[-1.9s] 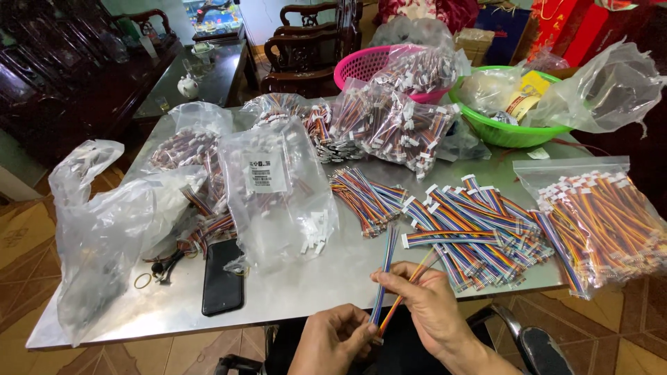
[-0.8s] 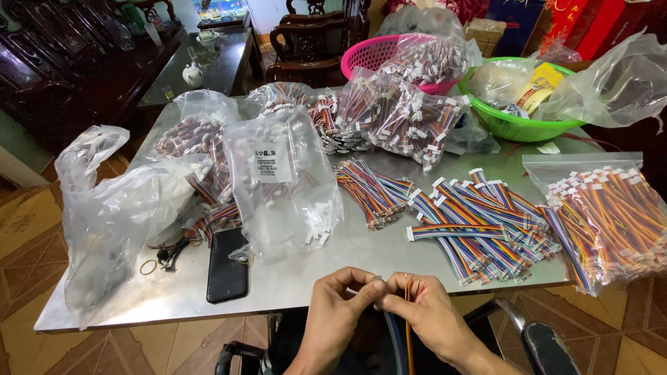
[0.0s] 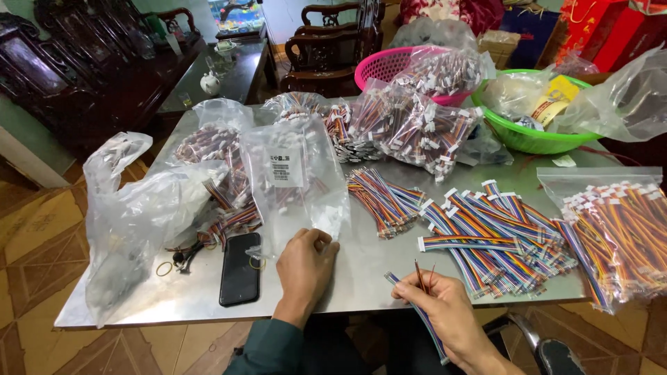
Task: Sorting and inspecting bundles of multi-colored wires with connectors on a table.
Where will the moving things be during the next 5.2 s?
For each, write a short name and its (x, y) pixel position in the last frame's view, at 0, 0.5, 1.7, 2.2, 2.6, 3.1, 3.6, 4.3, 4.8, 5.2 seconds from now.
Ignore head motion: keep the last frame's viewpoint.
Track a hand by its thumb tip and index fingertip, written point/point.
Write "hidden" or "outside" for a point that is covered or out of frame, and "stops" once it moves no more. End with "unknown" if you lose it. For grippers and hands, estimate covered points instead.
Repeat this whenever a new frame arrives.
rainbow ribbon cable: (422, 312) (424, 315) (425, 301) (413, 295) (414, 295) (416, 298) (420, 308) (415, 305) (409, 303) (407, 304)
left hand: (335, 247)/(330, 247) (334, 249)/(339, 242) (339, 260)/(348, 252) (373, 275)/(378, 268) (375, 276)/(380, 269) (378, 280)/(382, 274) (376, 290)/(383, 275) (381, 288)/(384, 280) (380, 289)/(382, 279) (379, 283)/(377, 298)
right hand: (398, 287)/(396, 292) (398, 286)/(397, 292) (397, 284)/(400, 291) (393, 289)/(396, 302) (393, 289)/(400, 303) (393, 291)/(405, 308) (392, 296)/(393, 303) (392, 292)/(398, 305) (387, 295)/(393, 308) (380, 295)/(380, 307)

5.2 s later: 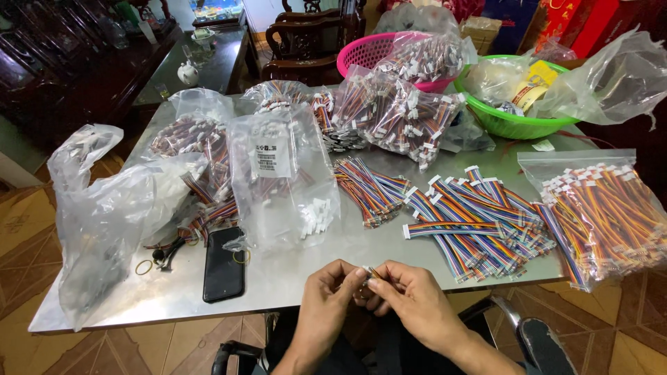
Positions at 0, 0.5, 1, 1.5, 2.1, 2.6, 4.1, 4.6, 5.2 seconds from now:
rainbow ribbon cable: (394, 290) (393, 283) (390, 286) (399, 278) (374, 257) (371, 259) (383, 329) (405, 324) (402, 324)
small white connector housing: (367, 271) (368, 268) (363, 270) (390, 226) (358, 202) (355, 205) (339, 287) (365, 281) (364, 280)
left hand: (366, 270)/(364, 286) (364, 265)/(361, 283) (361, 265)/(357, 284) (415, 329)/(402, 316) (383, 303)/(372, 312) (380, 305)/(366, 315) (371, 278)/(363, 287) (366, 271)/(365, 281) (366, 268)/(364, 278)
right hand: (367, 282)/(367, 294) (369, 278)/(372, 284) (363, 282)/(362, 289) (389, 238)/(384, 242) (373, 292)/(378, 299) (372, 294)/(374, 302) (369, 293)/(378, 301) (374, 283)/(379, 294) (373, 282)/(376, 290)

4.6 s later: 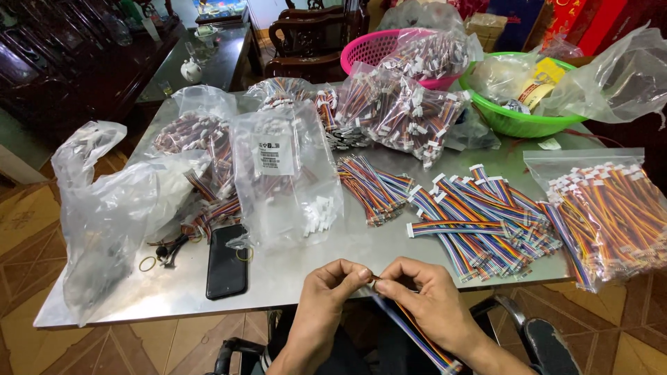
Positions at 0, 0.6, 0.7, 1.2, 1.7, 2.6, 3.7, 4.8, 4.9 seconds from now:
rainbow ribbon cable: (409, 325) (406, 324) (407, 325) (414, 316) (412, 322) (410, 313) (400, 319) (395, 332) (394, 332)
left hand: (369, 271)/(368, 281) (369, 269)/(367, 278) (372, 271)/(370, 278) (366, 278)/(371, 272) (366, 270)/(370, 266) (375, 279)/(372, 271) (370, 276)/(364, 265) (368, 285)/(367, 276) (367, 287)/(366, 277)
right hand: (377, 283)/(382, 294) (377, 282)/(379, 290) (375, 280)/(374, 291) (386, 269)/(383, 274) (383, 276)/(379, 283) (385, 277)/(380, 285) (372, 280)/(376, 290) (369, 292)/(369, 301) (368, 292)/(369, 302)

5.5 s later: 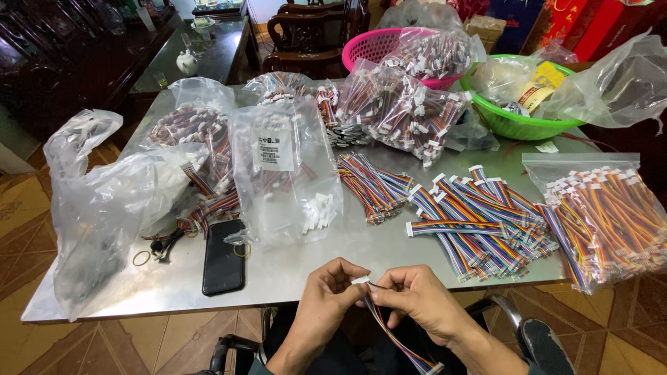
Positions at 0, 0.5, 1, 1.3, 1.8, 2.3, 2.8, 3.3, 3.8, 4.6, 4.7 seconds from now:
rainbow ribbon cable: (393, 332) (394, 333) (389, 336) (389, 336) (395, 332) (397, 314) (389, 305) (384, 303) (392, 306) (403, 319) (399, 320)
right hand: (368, 294)/(374, 304) (368, 295)/(379, 305) (368, 298)/(370, 307) (369, 299)/(381, 307) (368, 293)/(378, 301) (370, 284)/(373, 285) stops

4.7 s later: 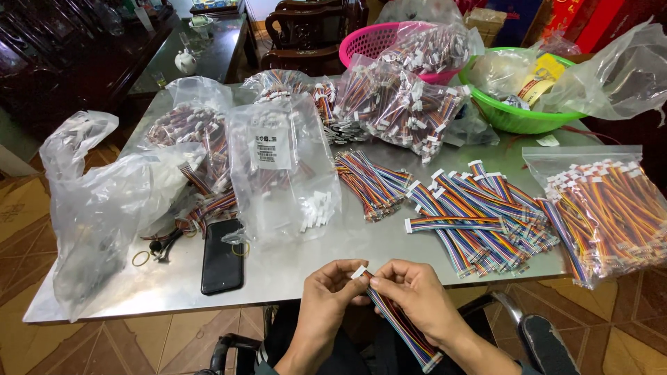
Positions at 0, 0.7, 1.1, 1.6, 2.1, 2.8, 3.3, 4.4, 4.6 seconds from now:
rainbow ribbon cable: (398, 319) (396, 321) (396, 325) (395, 323) (395, 319) (388, 308) (399, 326) (450, 184) (420, 249)
small white connector housing: (359, 272) (359, 276) (359, 277) (359, 275) (360, 276) (362, 276) (361, 280) (413, 165) (375, 218)
left hand: (369, 278)/(368, 265) (369, 281)/(364, 273) (369, 282)/(365, 273) (364, 280)/(365, 271) (366, 283)/(364, 275) (362, 276)/(363, 282) (350, 265)/(369, 284) (354, 268)/(357, 266) (345, 252)/(352, 238)
right hand: (369, 280)/(372, 289) (369, 286)/(375, 293) (367, 290)/(375, 294) (368, 284)/(374, 291) (369, 285)/(373, 294) (367, 290)/(365, 289) (368, 284)/(373, 296) (422, 170)/(430, 172) (386, 223)/(388, 224)

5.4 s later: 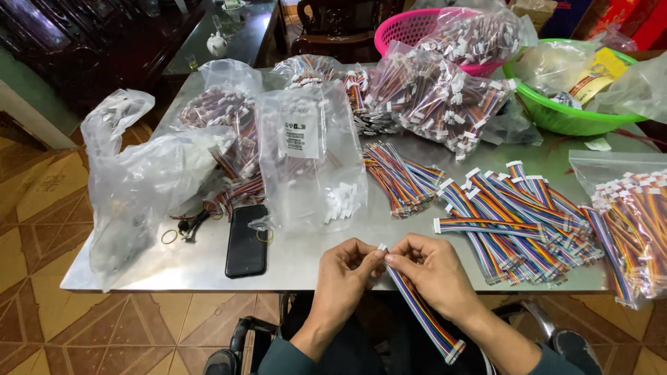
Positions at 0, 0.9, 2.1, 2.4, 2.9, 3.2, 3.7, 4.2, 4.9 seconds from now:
rainbow ribbon cable: (419, 307) (509, 194) stops
small white connector housing: (381, 249) hidden (463, 195) stops
rainbow ribbon cable: hidden (403, 155) (384, 230) (382, 236) (388, 242) (401, 242) (409, 266) (408, 315) (418, 305)
left hand: (385, 249)/(382, 262) (384, 258)/(386, 261) (385, 265)/(380, 273) (384, 265)/(381, 274) (388, 270)/(384, 277) (392, 278)/(390, 285) (398, 308)/(390, 314) (400, 278)/(392, 267) (393, 259)/(387, 268)
right hand: (385, 257)/(389, 265) (429, 172)/(422, 163) (382, 261)/(387, 269) (392, 261)/(394, 265) (385, 264)/(386, 263) (385, 270)/(382, 268) (399, 257)/(401, 258) (393, 277)/(403, 291) (394, 270)/(395, 276)

